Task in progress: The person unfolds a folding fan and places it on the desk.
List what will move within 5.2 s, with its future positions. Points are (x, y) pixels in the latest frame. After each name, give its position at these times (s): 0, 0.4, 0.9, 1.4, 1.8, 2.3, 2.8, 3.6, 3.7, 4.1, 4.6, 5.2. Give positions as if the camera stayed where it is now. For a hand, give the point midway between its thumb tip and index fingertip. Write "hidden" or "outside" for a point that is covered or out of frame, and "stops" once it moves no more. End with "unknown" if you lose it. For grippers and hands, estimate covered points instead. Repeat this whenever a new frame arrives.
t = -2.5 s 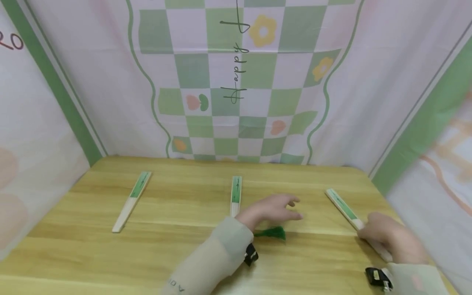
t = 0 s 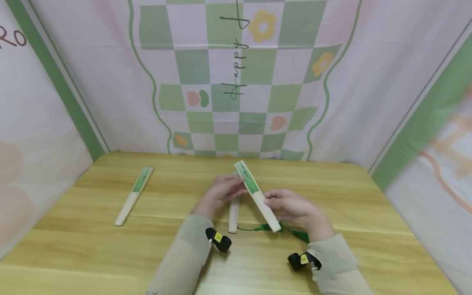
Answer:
green bamboo folding fan with tassel: (257, 195) (240, 190) (237, 192) (236, 191) (236, 190) (237, 190) (237, 187) (236, 178) (237, 178) (239, 176) stops
left hand: (255, 181) (243, 183) (241, 187) (240, 186) (240, 185) (241, 184) (239, 183) (237, 180) stops
right hand: (271, 203) (254, 198) (250, 199) (250, 197) (250, 196) (250, 195) (250, 192) (255, 186) (256, 185) (261, 182) (263, 182) (266, 181)

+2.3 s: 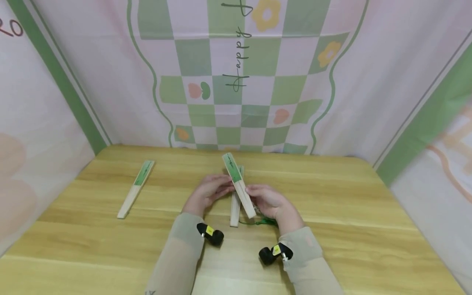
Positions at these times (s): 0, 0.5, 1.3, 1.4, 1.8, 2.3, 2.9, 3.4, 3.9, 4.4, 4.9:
green bamboo folding fan with tassel: (239, 184) (239, 182) (238, 173) (239, 173) (241, 171) (242, 171) (244, 170) (245, 170) (248, 169) stops
right hand: (252, 190) (252, 187) (257, 181) (259, 180) (263, 177) (265, 177) (268, 176) (270, 176) (273, 178) (276, 177) (280, 176)

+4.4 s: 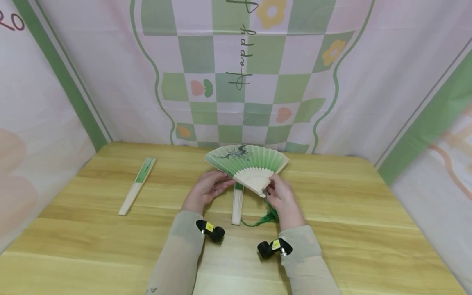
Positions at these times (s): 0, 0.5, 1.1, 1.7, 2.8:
right hand: (278, 176) (282, 175) (284, 176) (287, 176) (293, 177)

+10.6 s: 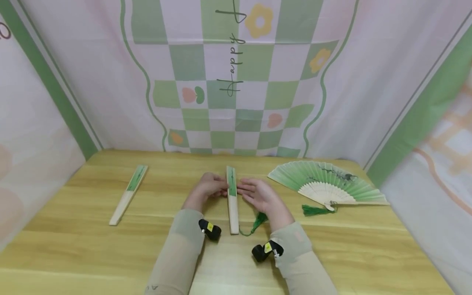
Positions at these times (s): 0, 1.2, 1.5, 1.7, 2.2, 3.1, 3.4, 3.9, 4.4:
left hand: (239, 184) (242, 184) (242, 184) (243, 183) (242, 182) (238, 179) (236, 178) (234, 178) (229, 178)
right hand: (253, 181) (249, 183) (248, 182) (249, 183) (250, 181) (253, 179) (256, 177) (260, 178) (268, 176)

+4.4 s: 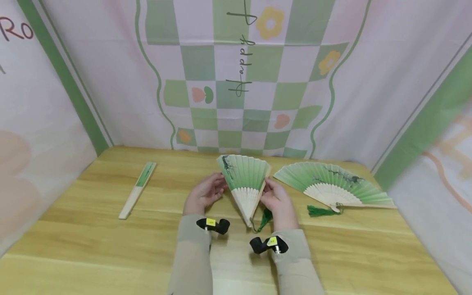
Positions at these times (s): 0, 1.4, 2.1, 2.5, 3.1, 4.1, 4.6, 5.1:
green bamboo folding fan with tassel: (246, 188) (252, 183) (250, 176) (247, 169) (248, 169) (252, 167) (254, 166) (255, 164)
left hand: (235, 176) (236, 176) (229, 173) (222, 171) stops
right hand: (274, 176) (289, 175) (295, 172) (298, 175) (300, 176) (306, 178) (310, 180) (313, 181)

